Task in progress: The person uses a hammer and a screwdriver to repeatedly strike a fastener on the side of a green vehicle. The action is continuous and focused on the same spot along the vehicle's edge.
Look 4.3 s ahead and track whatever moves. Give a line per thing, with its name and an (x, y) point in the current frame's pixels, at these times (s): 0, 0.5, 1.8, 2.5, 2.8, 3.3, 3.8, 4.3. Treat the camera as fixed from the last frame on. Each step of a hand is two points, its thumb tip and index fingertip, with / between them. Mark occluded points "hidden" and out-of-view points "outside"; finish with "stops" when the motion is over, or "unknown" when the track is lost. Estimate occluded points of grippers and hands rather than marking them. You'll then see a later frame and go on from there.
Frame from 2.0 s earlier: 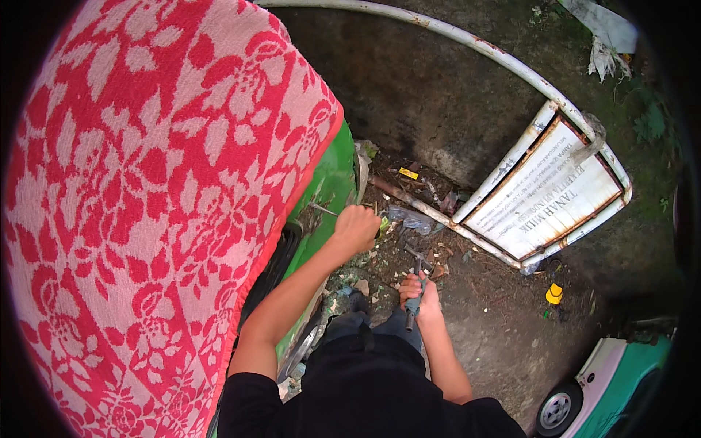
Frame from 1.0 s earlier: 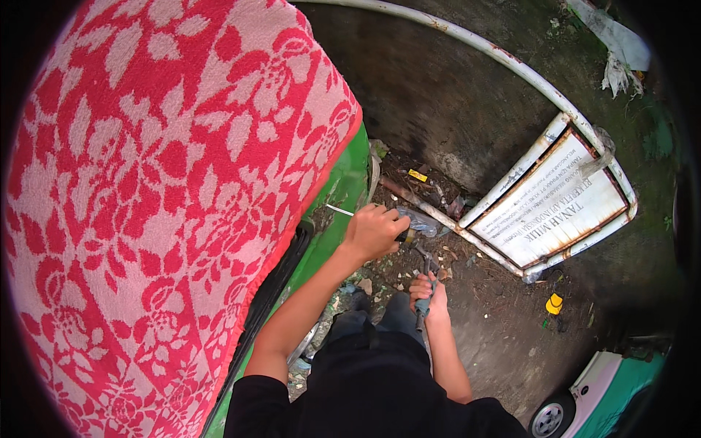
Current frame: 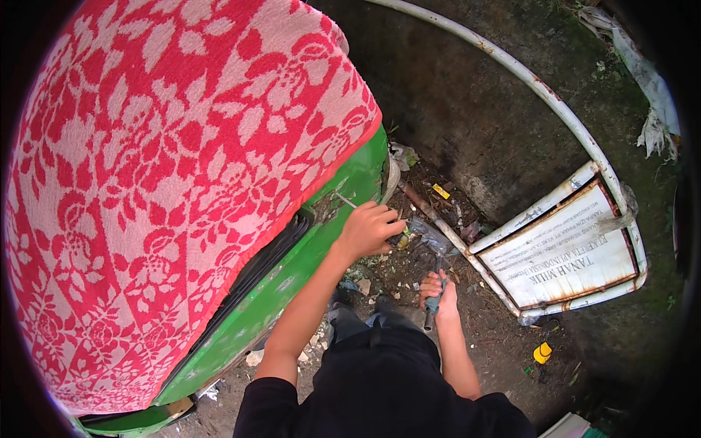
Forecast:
screwdriver with black and yellow handle: (368, 217) (366, 217) (366, 209) (366, 194) stops
metal hammer with grey grip: (436, 291) (433, 285) (446, 237) (463, 221) (449, 215) (464, 206) (466, 208) (465, 214)
left hand: (387, 240)/(395, 228) (384, 241)/(388, 228) (403, 217)/(398, 206) (398, 201)/(391, 190) (395, 188)/(389, 180) (392, 184)/(386, 180) (393, 185)/(384, 179) (396, 195)/(388, 185)
right hand: (440, 269)/(439, 278) (439, 270)/(437, 281) (452, 214)/(447, 232) (471, 208)/(462, 232) (457, 207)/(446, 229) (471, 200)/(456, 222) (475, 199)/(460, 219) (472, 205)/(458, 228)

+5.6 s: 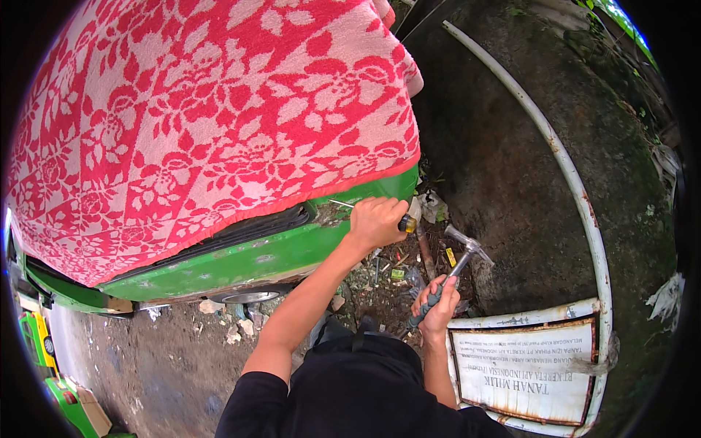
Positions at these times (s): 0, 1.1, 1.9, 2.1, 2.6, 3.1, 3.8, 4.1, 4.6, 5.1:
metal hammer with grey grip: (448, 281) (456, 269) (434, 265) (472, 263) (467, 261) (458, 272) (465, 290) (439, 282) (452, 269) (457, 270)
right hand: (457, 278)/(435, 292) (471, 262)/(447, 277) (447, 260)/(428, 279) (481, 256)/(456, 271) (475, 256)/(452, 271) (472, 261)/(451, 279) (480, 283)/(450, 293) (451, 275)/(430, 293) (461, 264)/(440, 283) (472, 262)/(447, 279)

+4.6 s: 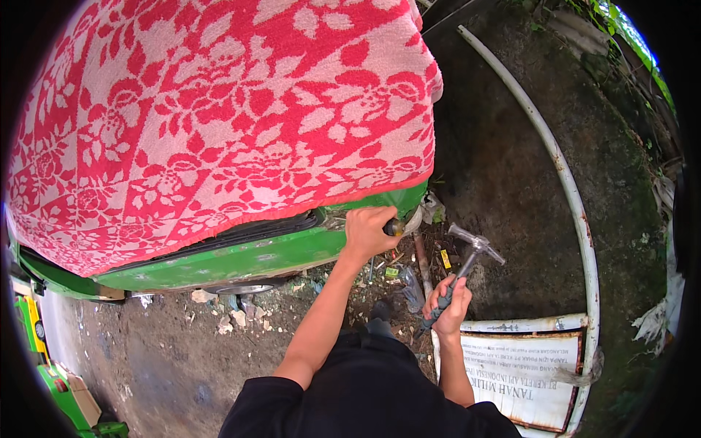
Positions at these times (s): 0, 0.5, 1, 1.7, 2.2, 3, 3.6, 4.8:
metal hammer with grey grip: (456, 283) (461, 284) (460, 298) (429, 301) (446, 298) (423, 297) (435, 303) (431, 306)
left hand: (397, 234)/(392, 223) (404, 247)/(402, 233) (402, 250)/(396, 240) (401, 250)/(392, 240) (404, 245)/(396, 234) (404, 246)/(397, 235) (398, 246)/(394, 235) (402, 249)/(402, 236)
right hand: (466, 279)/(443, 295) (476, 278)/(451, 292) (472, 293)/(447, 307) (441, 296)/(422, 311) (452, 296)/(430, 309) (434, 296)/(416, 307) (447, 300)/(422, 309) (446, 301)/(422, 312)

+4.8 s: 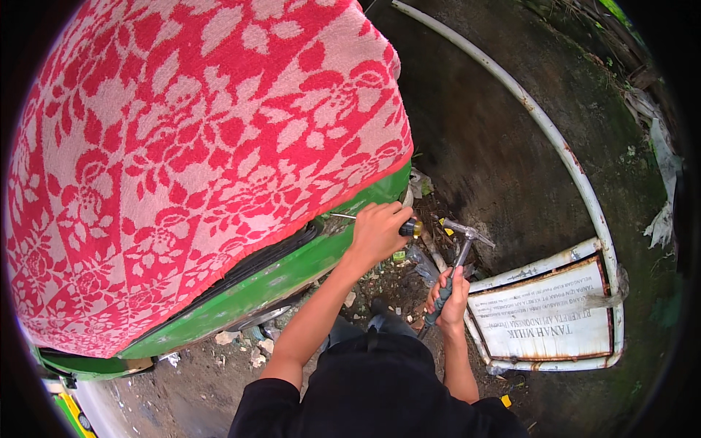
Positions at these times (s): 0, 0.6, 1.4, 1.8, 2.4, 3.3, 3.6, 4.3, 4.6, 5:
screwdriver with black and yellow handle: (376, 221) (377, 222) (377, 229) (374, 234) (372, 236) (366, 234) (369, 238) (377, 233) stops
metal hammer with grey grip: (451, 277) (465, 297) (452, 289) (445, 297) (454, 322) (438, 316) (440, 315) (438, 312) (449, 308) (433, 303)
left hand: (406, 232)/(403, 220) (409, 227)/(404, 220) (405, 243)/(401, 231) (399, 254)/(396, 242) (395, 257)/(393, 245) (391, 255)/(386, 243) (396, 257)/(392, 244) (403, 248)/(397, 237) stops
right hand: (464, 268)/(444, 285) (480, 288)/(451, 299) (470, 281)/(445, 296) (462, 288)/(438, 303) (463, 318)/(436, 323) (447, 315)/(423, 321) (452, 314)/(427, 320) (445, 307)/(420, 313) (464, 308)/(437, 312) (444, 298)/(420, 309)

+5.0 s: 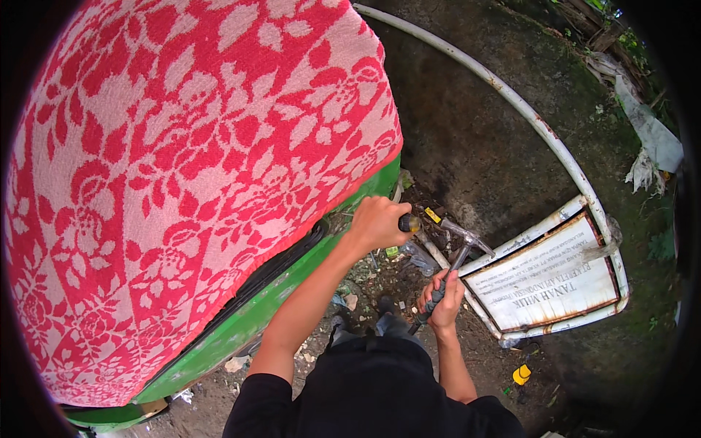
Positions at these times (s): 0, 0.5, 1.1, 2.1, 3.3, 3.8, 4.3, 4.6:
metal hammer with grey grip: (448, 278) (452, 280) (473, 280) (436, 283) (464, 278) (463, 281) (446, 287) (447, 288)
right hand: (457, 271)/(436, 287) (461, 275)/(441, 291) (485, 276)/(459, 286) (443, 280)/(429, 291) (474, 275)/(452, 287) (470, 277)/(447, 289) (452, 282)/(432, 297) (456, 285)/(435, 298)

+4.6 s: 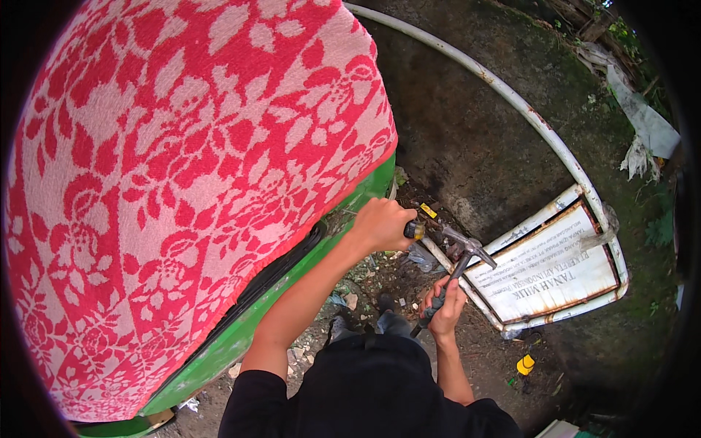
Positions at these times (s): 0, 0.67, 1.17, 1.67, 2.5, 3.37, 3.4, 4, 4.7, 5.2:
screwdriver with black and yellow handle: (381, 221) (367, 237) (364, 234) (356, 238) (369, 232) (370, 237) (370, 236) (363, 234) stops
metal hammer with grey grip: (449, 284) (435, 304) (424, 297) (417, 301) (399, 316) (395, 322) (394, 322) (396, 324) (397, 321) (395, 318)
left hand: (409, 235)/(402, 223) (393, 255)/(391, 243) (384, 253)/(381, 244) (374, 258)/(375, 250) (379, 259)/(381, 249) (380, 263)/(382, 255) (380, 262)/(382, 254) (375, 260)/(376, 252) stops
right hand: (458, 280)/(437, 294) (446, 297)/(425, 311) (437, 282)/(420, 297) (429, 286)/(416, 301) (412, 302)/(402, 308) (409, 309)/(398, 315) (409, 309)/(398, 315) (412, 310)/(401, 316) (414, 303)/(403, 309) (409, 300)/(399, 306)

